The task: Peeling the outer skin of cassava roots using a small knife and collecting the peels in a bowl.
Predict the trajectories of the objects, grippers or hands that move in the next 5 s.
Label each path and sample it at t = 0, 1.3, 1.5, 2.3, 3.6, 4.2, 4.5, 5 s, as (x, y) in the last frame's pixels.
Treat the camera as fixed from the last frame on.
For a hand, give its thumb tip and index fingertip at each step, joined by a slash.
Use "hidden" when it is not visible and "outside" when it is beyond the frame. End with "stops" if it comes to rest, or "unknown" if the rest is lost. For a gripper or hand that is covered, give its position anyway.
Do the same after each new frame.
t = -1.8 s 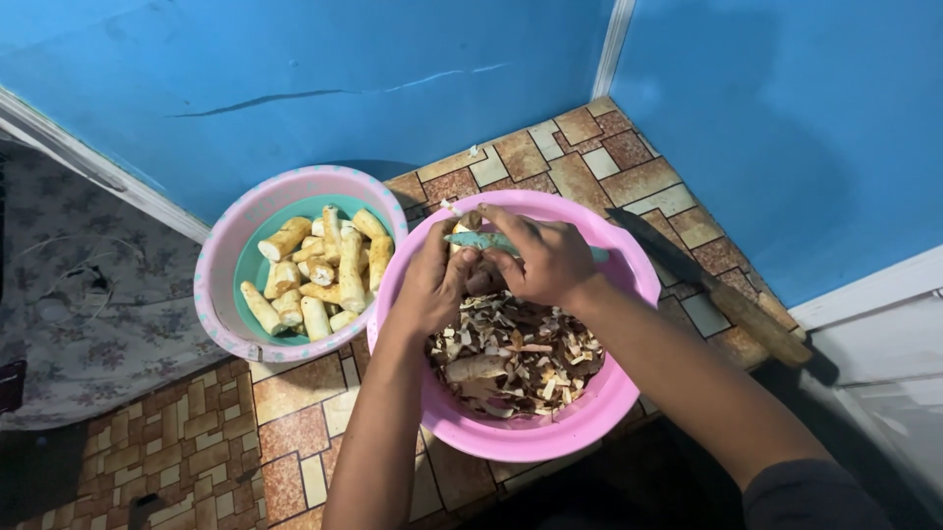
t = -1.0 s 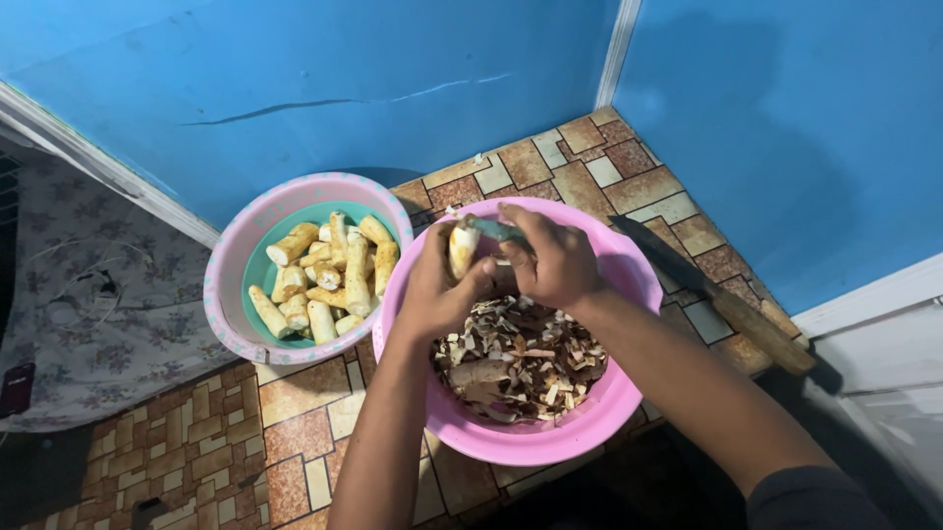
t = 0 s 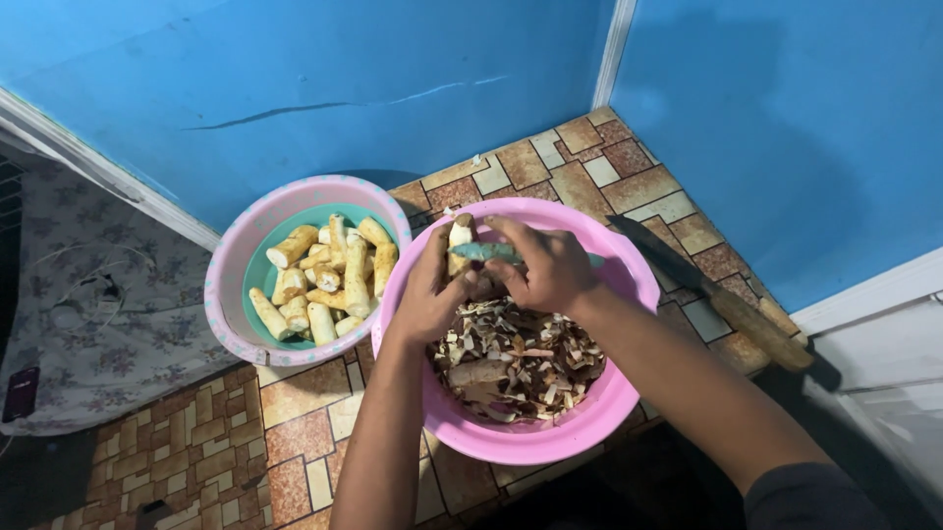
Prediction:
small teal knife: (516, 255) (524, 256) (525, 253) (529, 245) (524, 256) (525, 253) (529, 252) (533, 245)
left hand: (487, 278)/(475, 225) (485, 262)/(480, 220) (484, 260)/(481, 221) (473, 249)/(473, 222) (483, 276)/(466, 213) (480, 260)/(476, 213) (480, 252)/(477, 210) (464, 254)/(475, 225)
right hand: (489, 266)/(490, 227) (497, 260)/(480, 236) (499, 252)/(476, 237) (509, 246)/(470, 242) (496, 276)/(494, 228) (495, 265)/(490, 227) (506, 248)/(476, 233) (514, 243)/(474, 236)

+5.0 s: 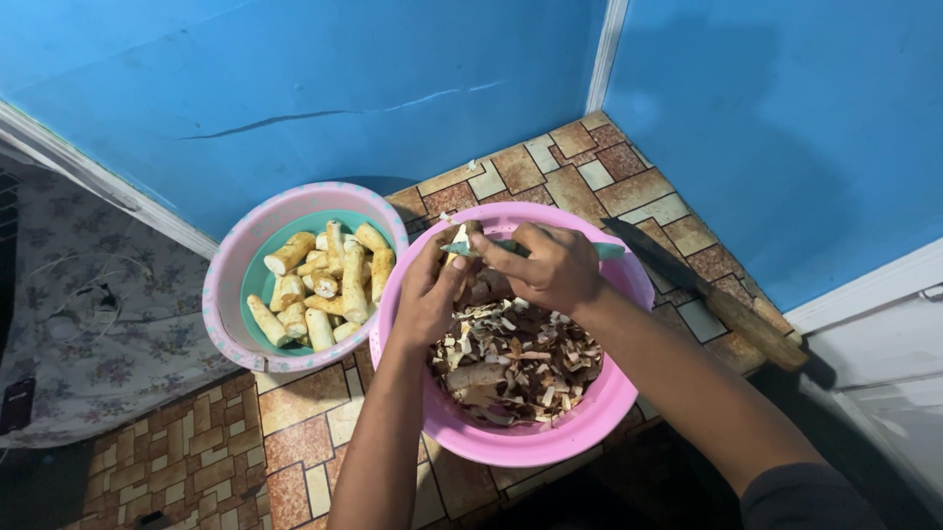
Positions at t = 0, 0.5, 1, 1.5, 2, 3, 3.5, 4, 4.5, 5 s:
left hand: (459, 259)/(469, 230) (456, 254)/(466, 229) (445, 246)/(450, 219) (457, 254)/(467, 235) (473, 268)/(470, 226) (476, 268)/(468, 229) (477, 261)/(467, 232) (469, 265)/(453, 229) (462, 258)/(462, 226) (473, 265)/(460, 224)
right hand: (507, 247)/(468, 242) (504, 251)/(473, 243) (492, 272)/(484, 243) (488, 273)/(488, 231) (488, 270)/(482, 228) (492, 270)/(488, 229) (491, 256)/(481, 233) (504, 256)/(490, 237) (498, 271)/(505, 240) (491, 267)/(504, 233)

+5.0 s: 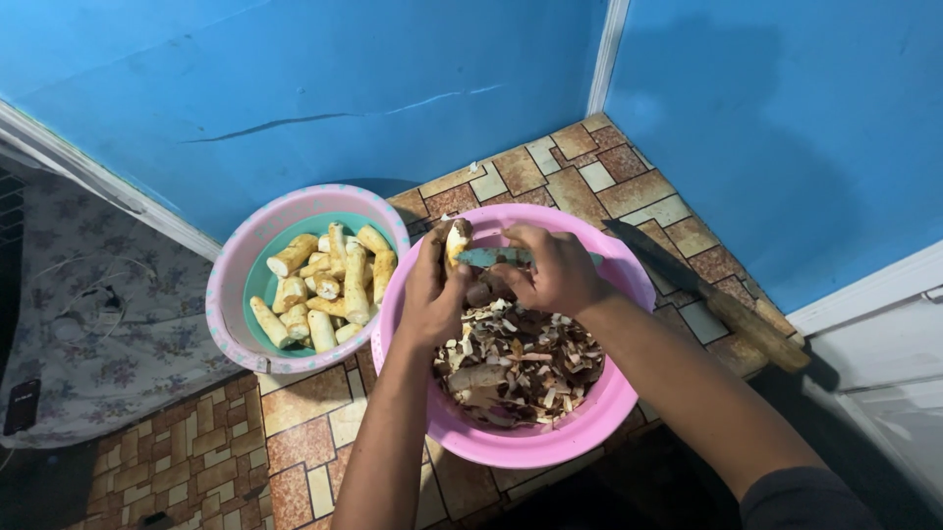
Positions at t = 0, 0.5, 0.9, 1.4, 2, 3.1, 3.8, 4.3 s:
partly peeled cassava root: (455, 247) (467, 252) (469, 252) (469, 252) (468, 254) (459, 250) (475, 245) (468, 239)
left hand: (474, 265)/(462, 225) (480, 276)/(474, 230) (478, 274)/(470, 231) (476, 269)/(471, 232) (484, 265)/(474, 234) (466, 262)/(464, 231) (490, 261)/(480, 220) (479, 256)/(477, 218)
right hand: (492, 267)/(505, 233) (489, 270)/(486, 225) (500, 268)/(488, 228) (491, 265)/(481, 229) (491, 259)/(478, 232) (491, 271)/(496, 220) (488, 264)/(488, 224) (482, 255)/(483, 215)

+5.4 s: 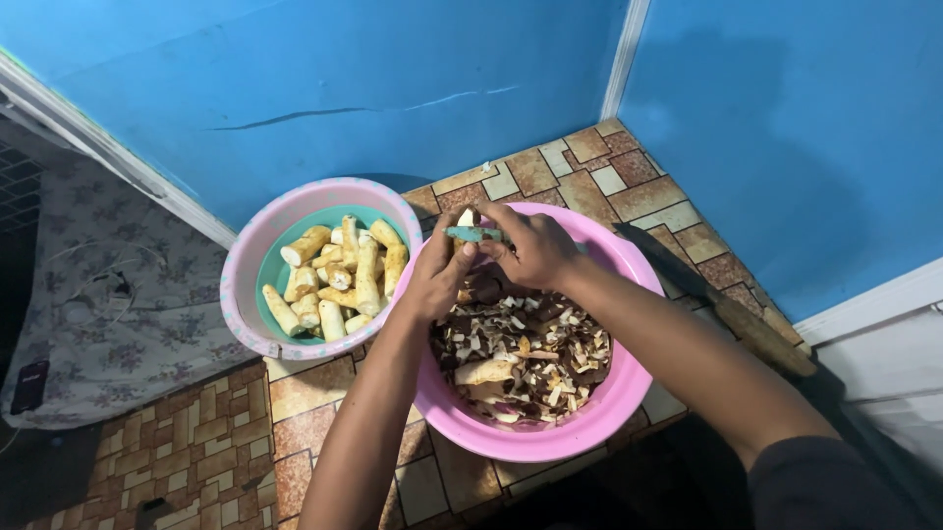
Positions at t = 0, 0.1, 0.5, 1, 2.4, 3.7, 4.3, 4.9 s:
left hand: (479, 246)/(475, 206) (479, 246)/(476, 210) (488, 248)/(485, 214) (482, 245)/(478, 220) (485, 256)/(484, 227) (464, 238)/(475, 214) (482, 246)/(481, 216) (482, 251)/(472, 225)

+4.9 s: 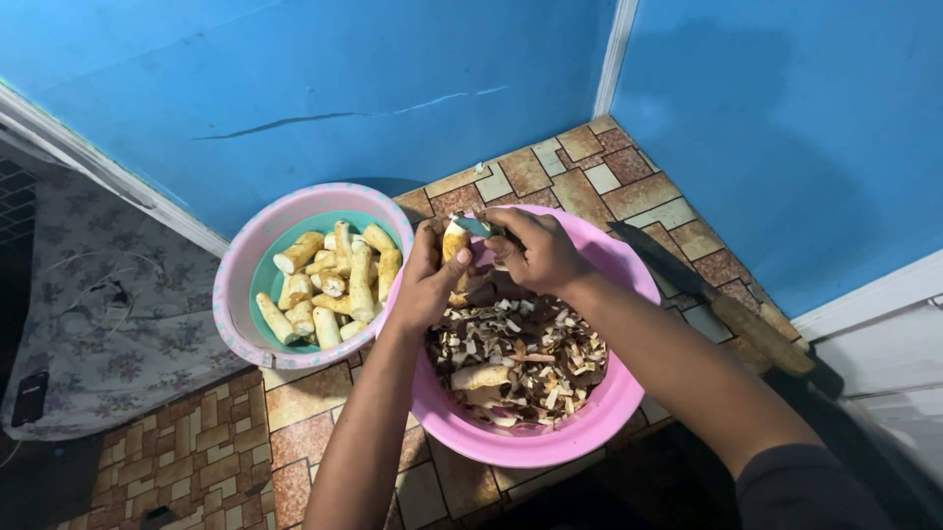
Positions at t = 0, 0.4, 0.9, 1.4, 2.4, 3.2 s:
small teal knife: (504, 236) (504, 242) (502, 238) (507, 242) (527, 240) (483, 264)
partly peeled cassava root: (455, 258) (455, 257) (454, 256) (453, 255) (452, 247) (431, 246)
left hand: (473, 255)/(463, 229) (451, 241)/(459, 220) (449, 240)/(460, 217) (447, 237)/(456, 217) (441, 232)/(449, 215) (478, 254)/(447, 232)
right hand: (484, 239)/(479, 216) (473, 250)/(488, 227) (479, 240)/(474, 229) (498, 231)/(476, 223) (505, 219)/(497, 240) (527, 233)/(520, 237)

